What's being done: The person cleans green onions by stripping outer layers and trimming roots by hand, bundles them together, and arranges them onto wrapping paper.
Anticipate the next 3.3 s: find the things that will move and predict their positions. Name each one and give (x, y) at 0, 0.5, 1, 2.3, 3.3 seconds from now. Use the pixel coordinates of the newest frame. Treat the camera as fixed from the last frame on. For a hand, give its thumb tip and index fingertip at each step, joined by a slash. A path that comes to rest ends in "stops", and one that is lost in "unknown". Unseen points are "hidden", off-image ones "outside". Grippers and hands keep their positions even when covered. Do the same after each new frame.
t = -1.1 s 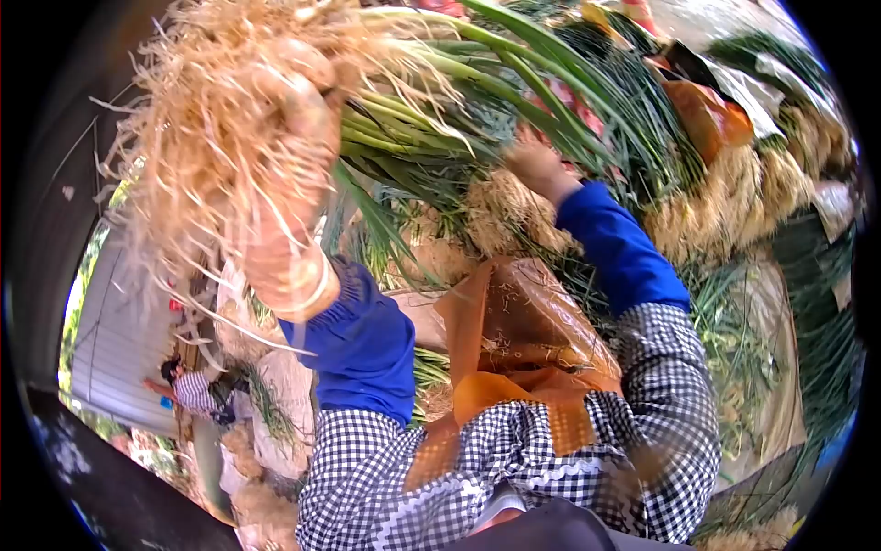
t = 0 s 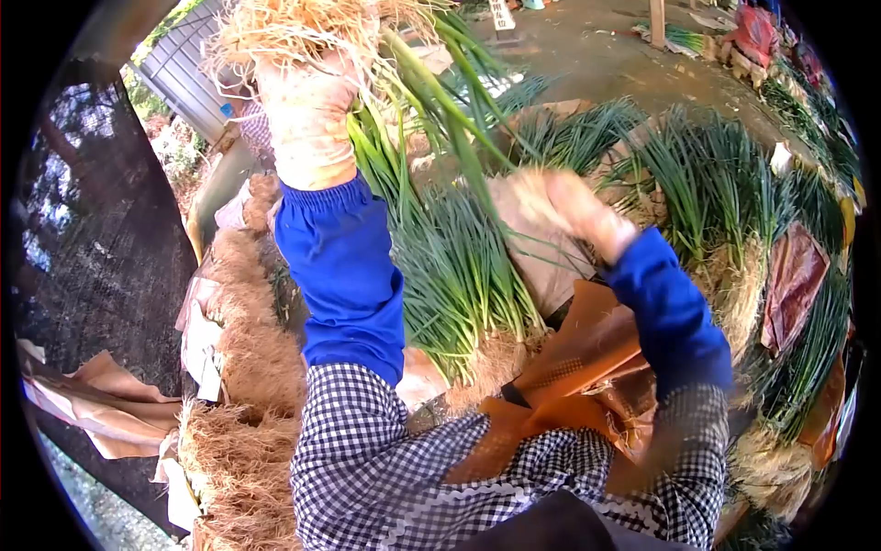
bunch of green onions with roots: (379, 48) (325, 163) (457, 300) (462, 309) (472, 314)
left hand: (282, 10)/outside (263, 146)/(295, 114) (470, 339)/(466, 335) (467, 344)/(441, 345) (369, 397)/(370, 398)
right hand: (535, 186)/(520, 162) (540, 158)/(542, 177) (668, 259)/(660, 269) (491, 346)/(496, 339) (564, 251)/(574, 239)

